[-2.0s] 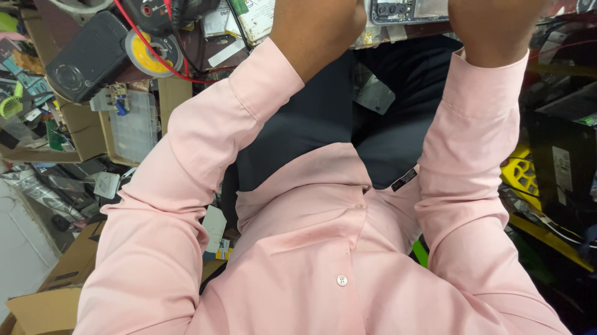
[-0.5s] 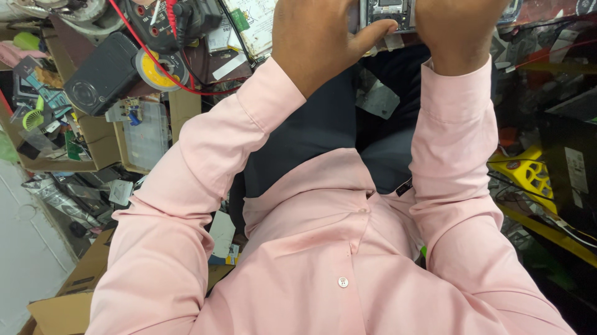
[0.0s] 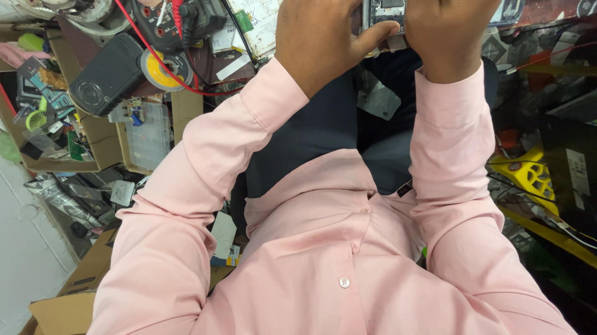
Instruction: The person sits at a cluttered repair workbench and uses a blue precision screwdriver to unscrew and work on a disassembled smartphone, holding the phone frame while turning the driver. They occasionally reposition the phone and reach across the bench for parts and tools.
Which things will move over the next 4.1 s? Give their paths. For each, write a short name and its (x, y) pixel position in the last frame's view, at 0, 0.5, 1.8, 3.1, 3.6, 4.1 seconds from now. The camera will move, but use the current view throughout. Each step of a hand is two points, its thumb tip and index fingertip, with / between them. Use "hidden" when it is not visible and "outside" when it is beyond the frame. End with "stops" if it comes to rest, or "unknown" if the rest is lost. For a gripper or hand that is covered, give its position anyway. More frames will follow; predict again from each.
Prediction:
blue precision screwdriver: hidden hidden (460, 6) outside (446, 6) (455, 4)
disassembled smartphone: (429, 9) (441, 0) stops
left hand: (392, 32)/(362, 6) (382, 29)/outside outside outside outside outside

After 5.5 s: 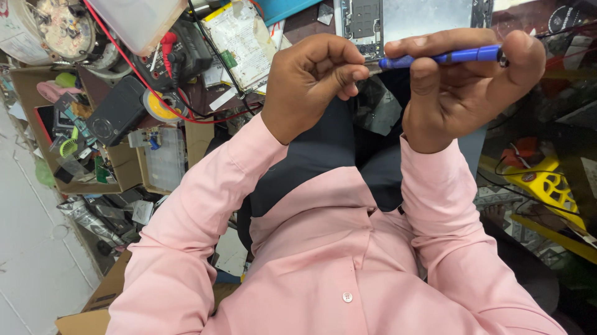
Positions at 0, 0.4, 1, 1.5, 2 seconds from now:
blue precision screwdriver: (446, 59) (445, 60) (418, 52) (450, 46) (482, 62)
left hand: (360, 69)/(358, 60) (364, 70)/(360, 62) (349, 57)/(347, 52) (358, 65)/(354, 55) (363, 89)/(333, 74)
right hand: (418, 65)/(519, 36) (417, 64)/(517, 34) (400, 60)/(459, 37) (428, 53)/(529, 21) (464, 67)/(580, 41)

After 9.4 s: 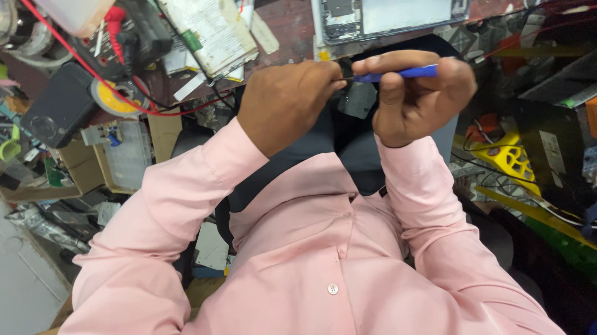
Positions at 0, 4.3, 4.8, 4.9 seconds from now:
blue precision screwdriver: (401, 73) (339, 103) (368, 76) (366, 77)
left hand: (342, 87)/(332, 78) outside unknown
right hand: (388, 81)/(446, 54) (327, 106)/(344, 106) (353, 82)/(373, 75) (351, 82)/(372, 75)

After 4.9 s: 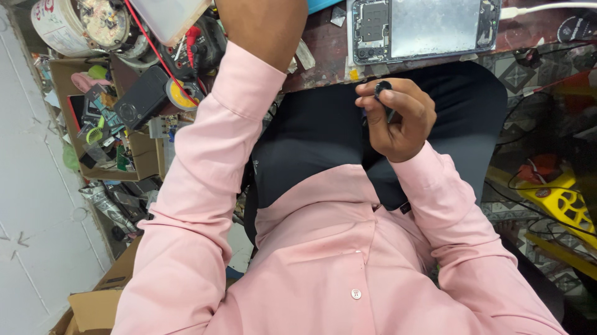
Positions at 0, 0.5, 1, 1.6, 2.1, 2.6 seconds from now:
blue precision screwdriver: (381, 91) (414, 91) (500, 95) (487, 115) (469, 111) (454, 96)
right hand: (368, 96)/(384, 89) (401, 97)/(439, 82) (517, 103)/outside (506, 126)/(588, 118) (472, 119)/(539, 114) (456, 105)/(508, 102)

